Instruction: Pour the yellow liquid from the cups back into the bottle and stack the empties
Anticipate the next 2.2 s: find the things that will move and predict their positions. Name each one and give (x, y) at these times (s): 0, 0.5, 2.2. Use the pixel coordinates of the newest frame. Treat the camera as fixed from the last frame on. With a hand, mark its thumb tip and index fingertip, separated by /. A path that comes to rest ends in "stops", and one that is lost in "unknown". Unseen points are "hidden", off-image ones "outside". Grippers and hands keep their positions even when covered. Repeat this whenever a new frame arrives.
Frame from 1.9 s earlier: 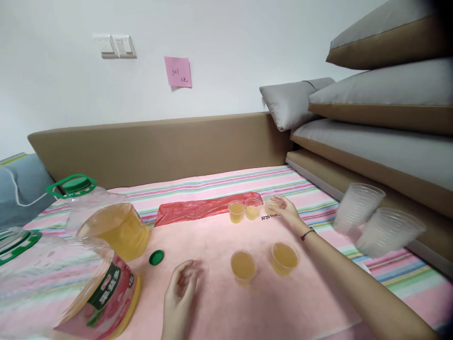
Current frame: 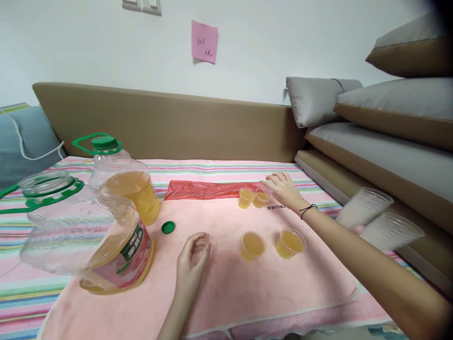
clear plastic cup: (268, 188) (279, 192) (403, 217)
right hand: (272, 187)/(261, 184) (281, 194)/(276, 183) (404, 214)/(413, 208)

